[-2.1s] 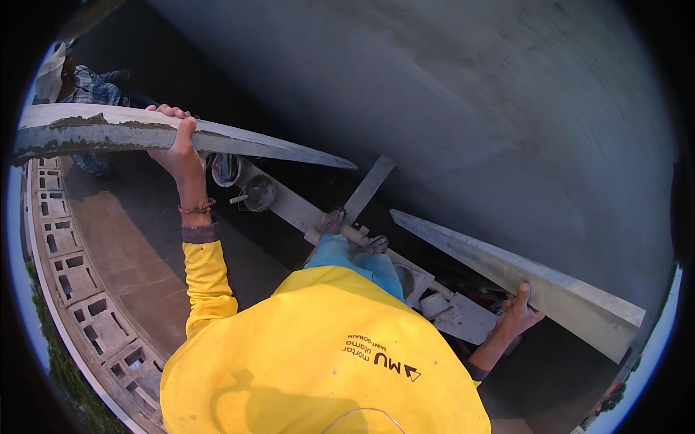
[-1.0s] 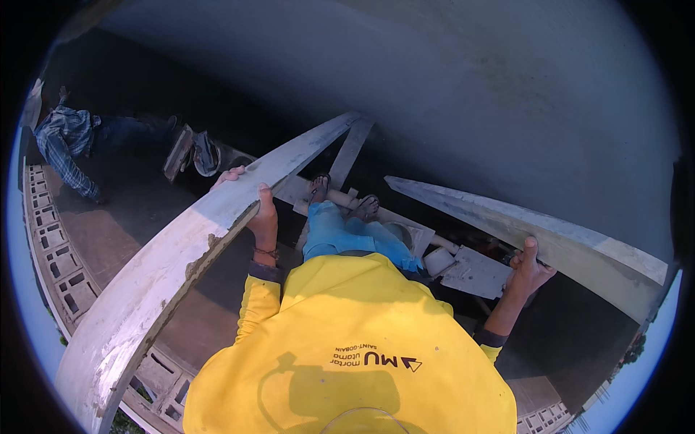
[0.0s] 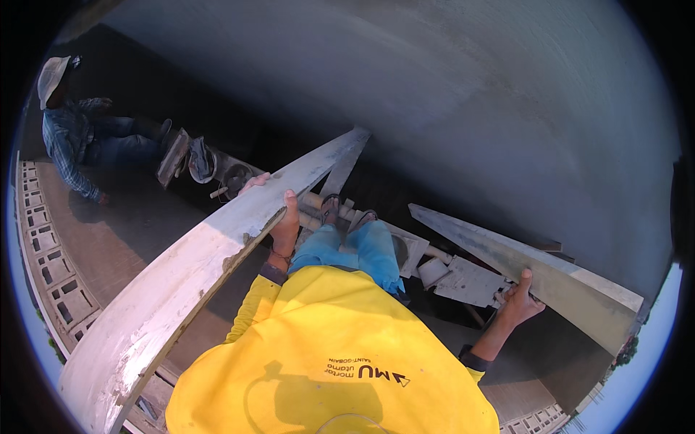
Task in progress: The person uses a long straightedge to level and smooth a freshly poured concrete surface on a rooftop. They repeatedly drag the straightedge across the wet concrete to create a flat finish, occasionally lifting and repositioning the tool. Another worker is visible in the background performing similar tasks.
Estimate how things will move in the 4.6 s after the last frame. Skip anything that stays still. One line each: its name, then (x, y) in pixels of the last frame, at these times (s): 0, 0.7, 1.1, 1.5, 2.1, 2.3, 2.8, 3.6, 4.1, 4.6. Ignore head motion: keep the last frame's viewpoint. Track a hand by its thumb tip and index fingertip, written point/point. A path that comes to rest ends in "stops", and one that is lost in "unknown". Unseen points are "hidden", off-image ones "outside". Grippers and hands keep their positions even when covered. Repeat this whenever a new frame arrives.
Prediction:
long aluminium straightedge: (248, 217) (241, 304) (229, 306) (229, 307) (256, 284) (262, 275) (249, 270) stops
short aluminium straightedge: (516, 260) (452, 168) (438, 170) (429, 164) (482, 148) (500, 146) (535, 165) (540, 165) (536, 210) (537, 224)
left hand: (289, 191)/(260, 182) (320, 194)/(302, 186) (304, 218)/(284, 213) (292, 226)/(262, 224) (288, 241)/(251, 243) (285, 244)/(255, 246) (314, 240)/(302, 245) (452, 189)/(446, 169) (450, 198)/(448, 182) (453, 212)/(454, 188)
right hand: (525, 271)/(536, 271) (535, 153)/(542, 155) (497, 121)/(506, 123) (481, 103)/(491, 106) (516, 132)/(520, 140) (530, 140)/(537, 143) (558, 167)/(563, 169) (551, 165)/(555, 168) (560, 213)/(561, 209) (591, 238)/(585, 237)

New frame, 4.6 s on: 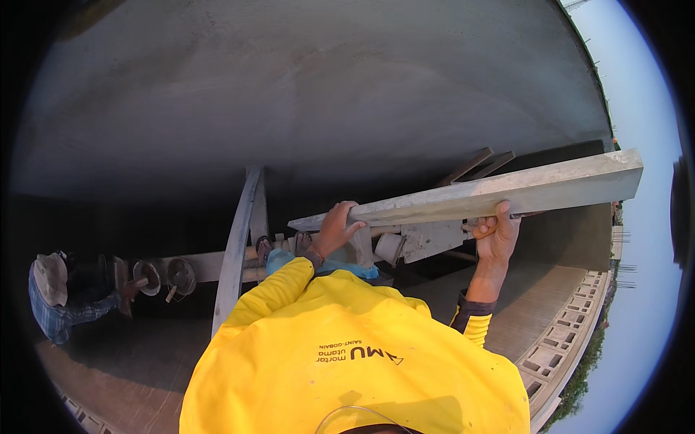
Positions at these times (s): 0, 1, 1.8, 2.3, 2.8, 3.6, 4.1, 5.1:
short aluminium straightedge: (445, 204) (235, 173) (219, 236) (207, 234) (207, 238) (206, 239) (209, 236) (215, 227)
small putty knife: (517, 216) (331, 192) (289, 219) (237, 220) (226, 238) (249, 245) (231, 244) (179, 234)
left hand: (364, 227)/(355, 205) (281, 189)/(241, 172) (204, 237)/(213, 222) (202, 243)/(211, 228) (205, 246)/(218, 231) (202, 248)/(215, 235) (206, 244)/(218, 231) (218, 236)/(228, 222)
right hand: (504, 199)/(500, 193) (320, 225)/(325, 200) (301, 240)/(295, 227) (252, 241)/(245, 223) (241, 248)/(225, 236) (276, 249)/(252, 243) (254, 247)/(232, 240) (212, 235)/(190, 233)

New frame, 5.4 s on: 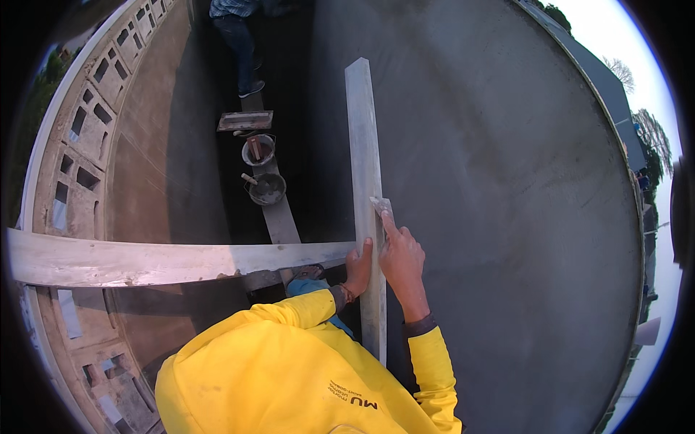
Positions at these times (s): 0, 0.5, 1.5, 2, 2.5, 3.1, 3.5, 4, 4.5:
short aluminium straightedge: (370, 233) (377, 224) (376, 216) (351, 199) (333, 192) (389, 285) (460, 338) (491, 398) outside
small putty knife: (383, 208) (388, 114) (373, 56) (397, 201) (409, 297) (412, 312) (412, 373) (405, 420) (390, 433)
left hand: (367, 239)/(373, 246) (373, 248)/(378, 251) (375, 252)/(379, 257) (356, 233)/(361, 238) (323, 169)/(328, 183) (347, 145)/(370, 165) (546, 270)/(551, 262) (476, 426)/(494, 413) outside
right hand: (391, 242)/(387, 217) (401, 140)/(394, 115) (392, 79)/(376, 58) (417, 193)/(401, 193) (393, 316)/(411, 315) (396, 326)/(408, 333) (402, 369)/(409, 380) (406, 407)/(401, 418) (388, 430)/outside

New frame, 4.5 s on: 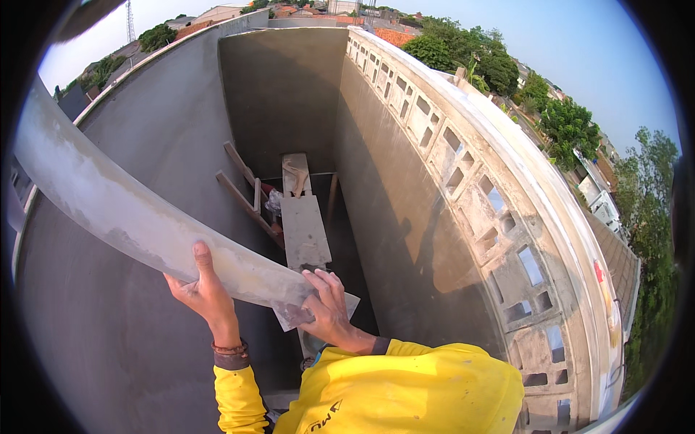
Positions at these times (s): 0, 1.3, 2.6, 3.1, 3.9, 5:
short aluminium straightedge: (201, 255) (455, 69) (494, 109) (496, 108) (501, 102) (502, 115)
small putty knife: (293, 315) (450, 45) (487, 89) (492, 92) hidden hidden
left hand: (197, 243)/(178, 235) (244, 297)/(240, 289) (256, 347)/(253, 345) (257, 346)/(255, 343) (255, 348)/(253, 345) (258, 325)/(258, 324)
right hand: (294, 315)/(307, 304) (452, 81)/(468, 70) (491, 117)/(501, 105) (493, 121)/(501, 98) (494, 118)/(505, 109) (486, 116)/(498, 107)

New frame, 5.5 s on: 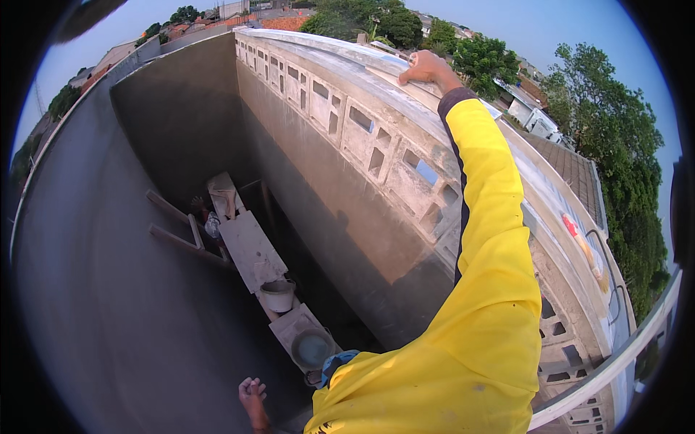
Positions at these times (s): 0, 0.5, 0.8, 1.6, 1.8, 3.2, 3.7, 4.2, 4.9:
long aluminium straightedge: (592, 383) (592, 383) (592, 383) (592, 383) (592, 383) (592, 383) outside hidden hidden
short aluminium straightedge: (418, 72) (413, 72) (407, 68) (333, 48) hidden hidden hidden hidden hidden
small putty knife: hidden hidden hidden outside hidden (271, 427) (269, 419) (274, 431) outside
left hand: (251, 382)/(249, 379) (255, 385)/(252, 382) (254, 384)/(251, 381) (270, 388)/(266, 386) (283, 394)/(282, 396) (512, 409)/(492, 433) (507, 428)/(497, 430) unknown
right hand: (403, 82)/(411, 66) (405, 83)/(419, 71) (401, 81)/(414, 70) (402, 9)/(423, 17) (251, 93)/(265, 82) (278, 426)/(276, 412) (277, 419)/(278, 405) (283, 428)/(282, 419) outside

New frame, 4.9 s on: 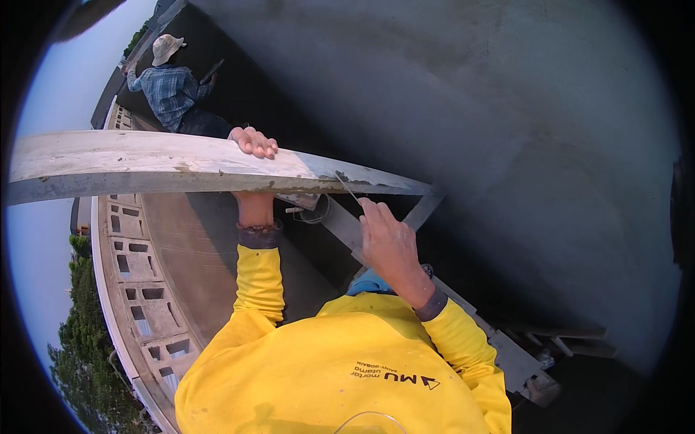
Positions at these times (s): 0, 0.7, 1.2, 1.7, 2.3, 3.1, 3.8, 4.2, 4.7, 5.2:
long aluminium straightedge: (250, 168) (242, 203) (244, 198) (247, 179) (241, 156) (243, 125) (280, 79) (280, 57) (290, 43) (292, 45)
small putty knife: (350, 190) (352, 194) (396, 192) (428, 218) (430, 246) (388, 193) (351, 154) (334, 126) (206, 9) (310, 83)
left hand: (209, 161)/(243, 149) (213, 175)/(230, 173) (210, 179)/(227, 172) (202, 167)/(223, 158) (184, 150)/(225, 131) (164, 132)/(231, 105) (187, 80)/(233, 55) (211, 68)/(248, 55) (226, 59)/(257, 56) (227, 66)/(256, 68)
right hand: (364, 221)/(364, 198) (365, 218)/(364, 202) (396, 208)/(398, 197) (427, 236)/(431, 231) (426, 262)/(430, 256) (393, 217)/(397, 208) (376, 186)/(360, 162) (366, 168)/(346, 139) (275, 37)/(233, 4) (351, 122)/(321, 88)

